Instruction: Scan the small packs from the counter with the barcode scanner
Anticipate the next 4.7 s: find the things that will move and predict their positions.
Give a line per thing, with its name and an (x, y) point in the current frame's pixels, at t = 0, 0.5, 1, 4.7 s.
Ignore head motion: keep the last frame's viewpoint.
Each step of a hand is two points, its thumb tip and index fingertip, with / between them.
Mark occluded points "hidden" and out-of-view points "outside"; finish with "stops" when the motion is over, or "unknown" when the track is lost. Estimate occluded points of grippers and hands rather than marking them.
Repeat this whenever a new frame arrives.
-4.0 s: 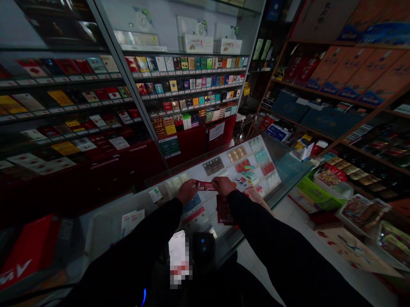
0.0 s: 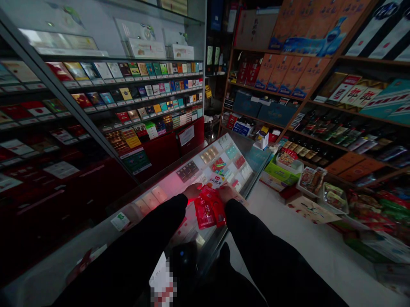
white snack pouch with red logo: (208, 192) (206, 190) (203, 184) (64, 282)
left hand: (203, 192)/(204, 189) (202, 195)/(206, 192) (196, 189)/(196, 187) (195, 220)/(192, 218)

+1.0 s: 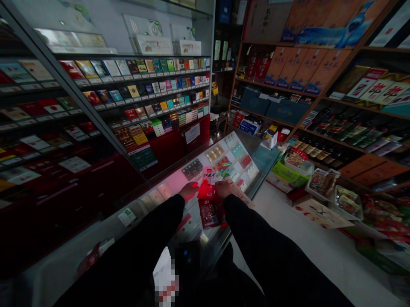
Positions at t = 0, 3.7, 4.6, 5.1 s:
white snack pouch with red logo: (208, 183) (75, 273) stops
dark red square snack pouch: (210, 213) (208, 210) (205, 210) (199, 209)
left hand: (201, 189)/(201, 186) (199, 220)/(197, 217) unknown

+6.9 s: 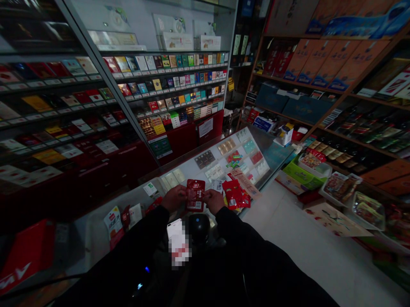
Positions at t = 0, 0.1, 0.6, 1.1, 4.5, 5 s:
dark red square snack pouch: (195, 195) (196, 195) (198, 194) (197, 194) (155, 206) (155, 206)
white packet with black lettering: (217, 184) (217, 184) (217, 184) (217, 184) (214, 190) (208, 198)
left hand: (188, 198)/(188, 193) (187, 197)/(188, 193) (190, 204)/(192, 198) (188, 198)/(188, 194) (210, 196)/(211, 192) (201, 193)/(202, 190)
right hand: (204, 199)/(203, 197) (204, 198)/(203, 196) (205, 195)/(205, 195) (207, 189)/(209, 190) (216, 202)/(214, 195) (215, 204)/(215, 201)

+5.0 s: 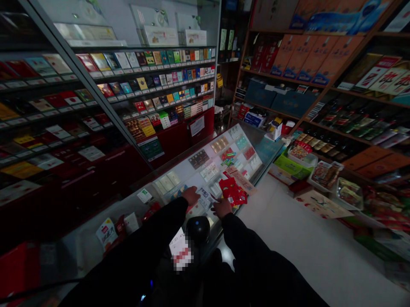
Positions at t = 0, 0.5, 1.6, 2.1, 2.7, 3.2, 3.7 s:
white packet with black lettering: (206, 200) (204, 201) (186, 205) (155, 213) (139, 223) (146, 216) (146, 216)
left hand: (198, 195)/(198, 191) (193, 200)/(195, 198) (175, 202)/(176, 202) (143, 212)/(143, 210) (124, 222)/(124, 222) (149, 207)/(148, 207) (183, 198)/(183, 196)

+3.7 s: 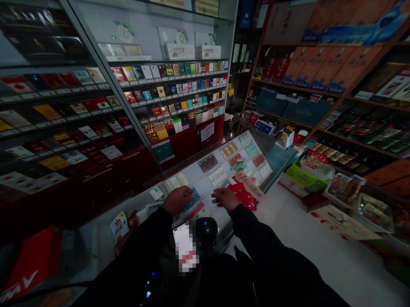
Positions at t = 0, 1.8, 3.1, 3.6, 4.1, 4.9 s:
bright red square snack pouch: (240, 193) (229, 194) (210, 196) (211, 197) (210, 196) (158, 204)
left hand: (194, 196)/(193, 195) (227, 191)/(222, 191) unknown

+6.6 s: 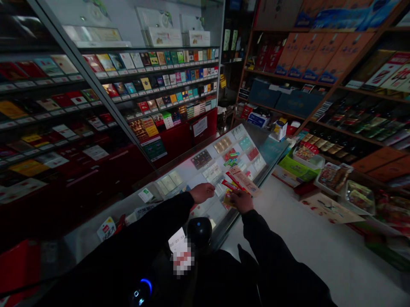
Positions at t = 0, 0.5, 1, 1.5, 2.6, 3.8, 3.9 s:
thin red snack stick: (229, 186) (231, 186) (231, 187) (219, 190) (192, 202) hidden hidden
left hand: (214, 195)/(215, 192) (223, 186)/(222, 177) (224, 186)/(226, 181) (210, 185)/(211, 183) (174, 200)/(178, 193) (144, 210)/(147, 203) (156, 206)/(158, 200)
right hand: (232, 194)/(231, 195) (244, 193)/(245, 194) (237, 195)/(237, 195) (229, 195)/(229, 193) (206, 204)/(206, 200) (180, 206)/(179, 206) (186, 203)/(184, 201)

